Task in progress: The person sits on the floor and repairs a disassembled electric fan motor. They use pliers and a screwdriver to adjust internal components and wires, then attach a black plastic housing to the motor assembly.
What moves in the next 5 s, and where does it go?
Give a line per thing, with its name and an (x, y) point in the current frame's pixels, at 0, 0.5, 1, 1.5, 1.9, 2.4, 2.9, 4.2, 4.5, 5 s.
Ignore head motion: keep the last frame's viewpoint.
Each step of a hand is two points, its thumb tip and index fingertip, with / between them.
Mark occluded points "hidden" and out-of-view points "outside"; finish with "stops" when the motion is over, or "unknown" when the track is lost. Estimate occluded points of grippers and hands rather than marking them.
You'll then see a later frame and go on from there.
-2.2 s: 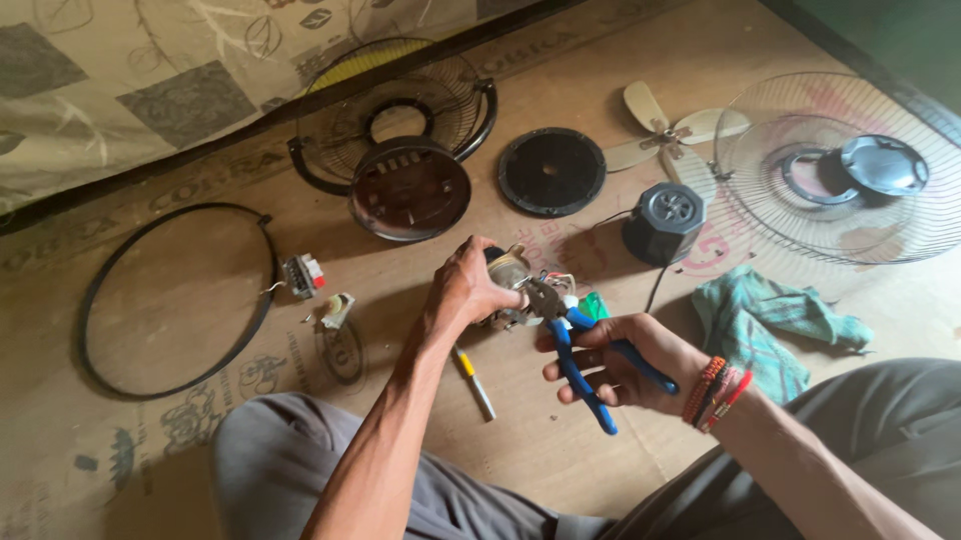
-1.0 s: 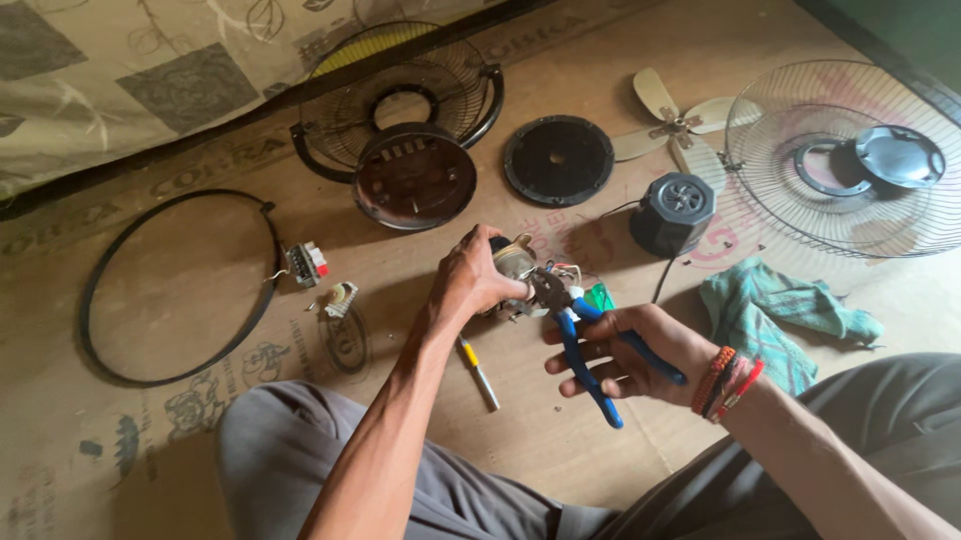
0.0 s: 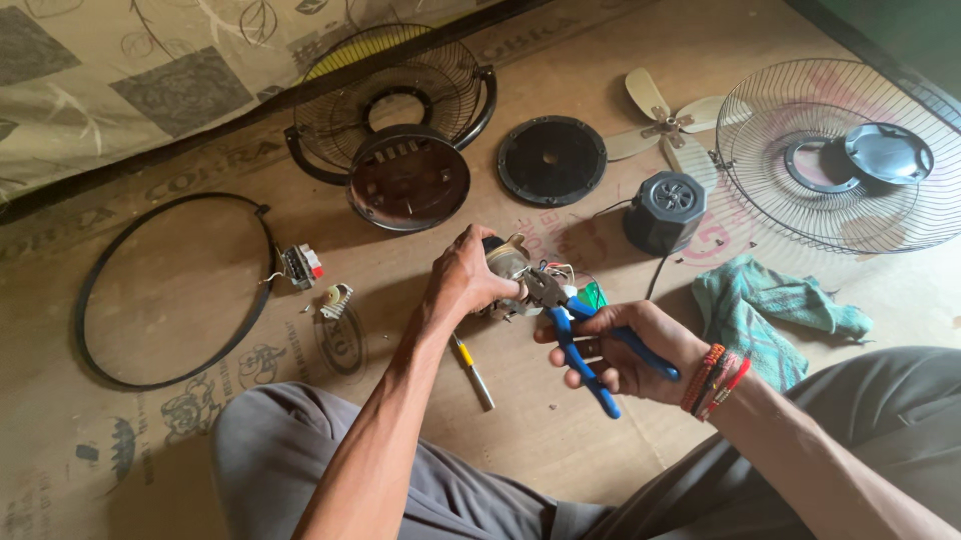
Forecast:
blue-handled pliers: (566, 312) (596, 327) (598, 329) (590, 327) (590, 329) (587, 331) (572, 328) (587, 329) (586, 332) (599, 318)
left hand: (521, 292)/(488, 232) (524, 292)/(494, 231) (534, 293)/(502, 236) (528, 284)/(511, 265) (529, 285)/(506, 251) (529, 285)/(505, 249) (526, 287)/(501, 250) (536, 287)/(519, 279) stops
right hand: (586, 324)/(546, 333) (608, 334)/(592, 350) (603, 351)/(602, 359) (598, 354)/(593, 365) (602, 361)/(595, 371) (599, 364)/(595, 374) (583, 342)/(563, 348) (594, 357)/(574, 363) (592, 358)/(581, 357) (604, 344)/(592, 343)

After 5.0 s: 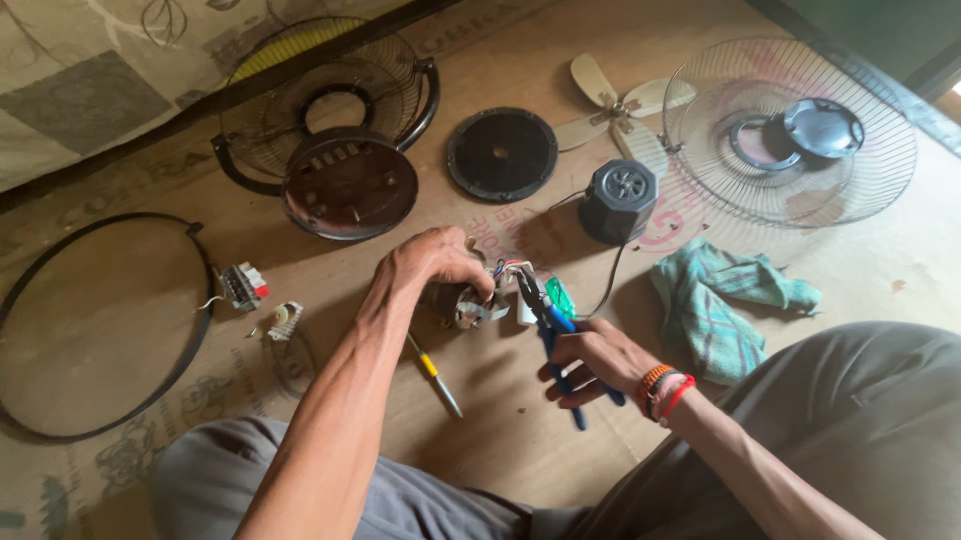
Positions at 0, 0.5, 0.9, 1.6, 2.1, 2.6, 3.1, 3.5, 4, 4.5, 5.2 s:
blue-handled pliers: (551, 324) (538, 374) (538, 374) (538, 374) (538, 361) (559, 317) (543, 317) (541, 315) (526, 323) (545, 315) (548, 307)
left hand: (485, 296)/(467, 286) (482, 297)/(462, 285) (482, 297)/(457, 284) (482, 299)/(455, 287) (473, 289)/(462, 284) stops
right hand: (557, 351)/(546, 349) (534, 366)/(560, 342) (507, 298)/(505, 303) (507, 296)/(515, 314) (561, 403)/(576, 369) (581, 347)/(603, 357) (559, 344)/(575, 353) (562, 346)/(581, 356) (549, 338)/(535, 354) (559, 341)/(583, 349) (574, 334)/(586, 325)

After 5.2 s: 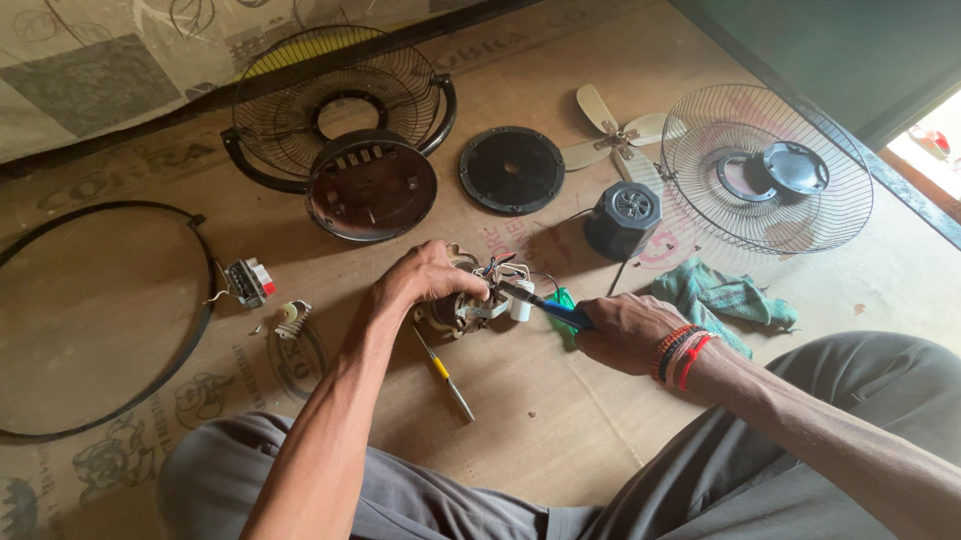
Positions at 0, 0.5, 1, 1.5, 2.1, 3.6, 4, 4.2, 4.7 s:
blue-handled pliers: (560, 312) (554, 312) (562, 316) (553, 323) (554, 316) (546, 332) (541, 332) (548, 330) (562, 354)
right hand: (581, 339)/(589, 332) (579, 333)/(592, 322) (585, 341)/(591, 346) (562, 340)/(558, 355) (568, 342)/(576, 345) (563, 353)/(556, 367) (563, 352)/(549, 367) (567, 356)/(571, 363) (575, 382)/(579, 379)

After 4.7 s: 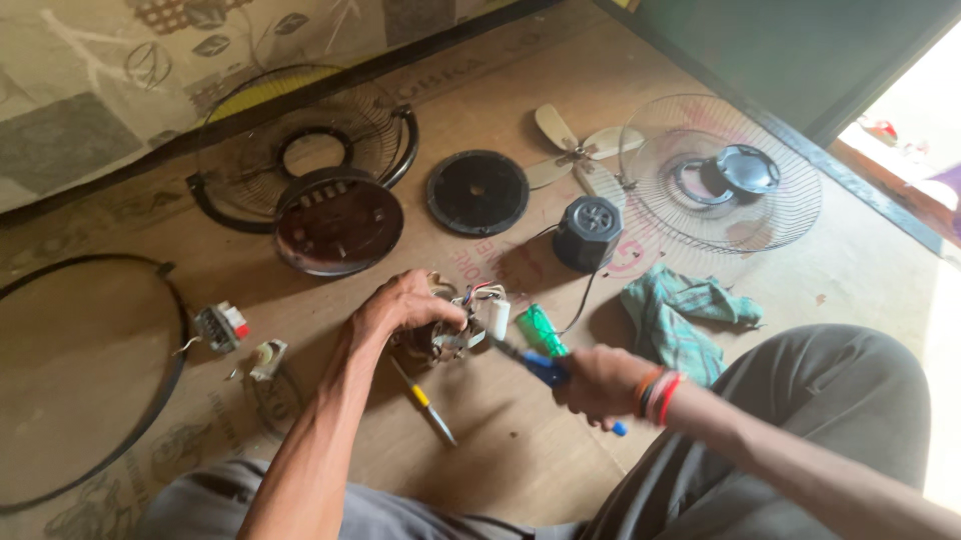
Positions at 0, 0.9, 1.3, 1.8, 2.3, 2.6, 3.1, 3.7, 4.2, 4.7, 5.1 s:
metal fan motor with wires: (441, 324) (478, 313) (479, 313) (479, 313) (479, 313) (479, 313) (479, 313) (462, 311) (452, 302) (426, 303) (421, 309)
black plastic motor housing: (587, 234) (587, 234) (587, 234) (598, 237) (573, 242) (567, 240) (515, 325) (492, 323) (476, 314) (458, 302) (436, 305)
black power cord: (584, 299) (584, 299) (584, 299) (584, 299) (596, 302) (615, 286) (546, 199) (501, 203) stops
left hand: (458, 325)/(445, 308) (484, 310)/(437, 255) (517, 304)/(473, 246) (593, 245)/(566, 214) (559, 238)/(560, 216) (561, 203)/(562, 199) (462, 139)/(457, 143) (466, 367)/(461, 250) (464, 345)/(444, 256) (453, 345)/(410, 258) (457, 355)/(413, 260)
right hand: (557, 396)/(561, 392) (593, 351)/(600, 330) (649, 239)/(652, 213) (643, 251)/(655, 214) (605, 253)/(626, 183) (608, 237)/(620, 193) (564, 313)/(588, 301) (533, 307)/(548, 300) (524, 316)/(534, 279) (503, 306)/(515, 256) (489, 309)/(491, 250)

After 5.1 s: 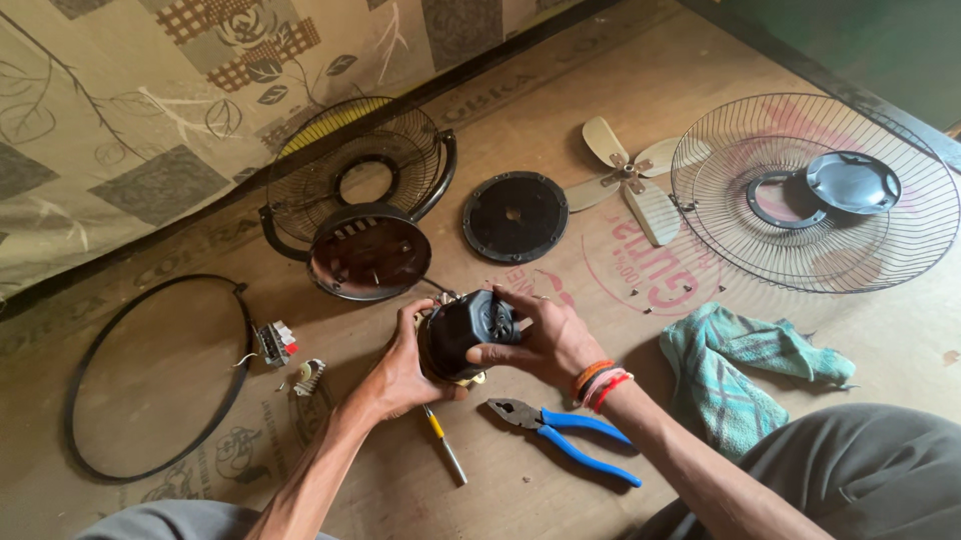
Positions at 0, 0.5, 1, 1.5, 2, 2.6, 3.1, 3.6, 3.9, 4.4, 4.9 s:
metal fan motor with wires: (434, 348) (440, 346) (442, 351) (444, 347) (487, 344) (487, 361) (485, 362) (493, 364) (494, 363) (484, 355) (481, 360)
black plastic motor housing: (470, 333) (466, 335) (462, 340) (457, 336) (485, 314) (486, 323) (486, 327) (493, 328) (493, 327) (482, 319) (477, 322)
green-handled screwdriver: (580, 376) (580, 376) (580, 376) (580, 376) (580, 376) (580, 376) (580, 376) (580, 376) (580, 376) (574, 371) (557, 268)
left hand: (465, 397)/(428, 299) (477, 390)/(435, 295) (478, 393)/(453, 299) (472, 369)/(445, 294) (496, 338)/(473, 283) (456, 297)/(470, 287) (466, 303)/(467, 288) (483, 306)/(480, 292) (481, 304)/(479, 291) (458, 296)/(469, 294) (452, 300)/(463, 296)
right hand: (481, 361)/(503, 289) (456, 376)/(480, 287) (473, 345)/(477, 308) (472, 342)/(477, 309) (498, 307)/(498, 285) (503, 302)/(497, 292) (503, 304)/(497, 291) (511, 329)/(511, 313) (508, 329)/(516, 324) (563, 370)/(579, 334) (565, 280)/(578, 231)

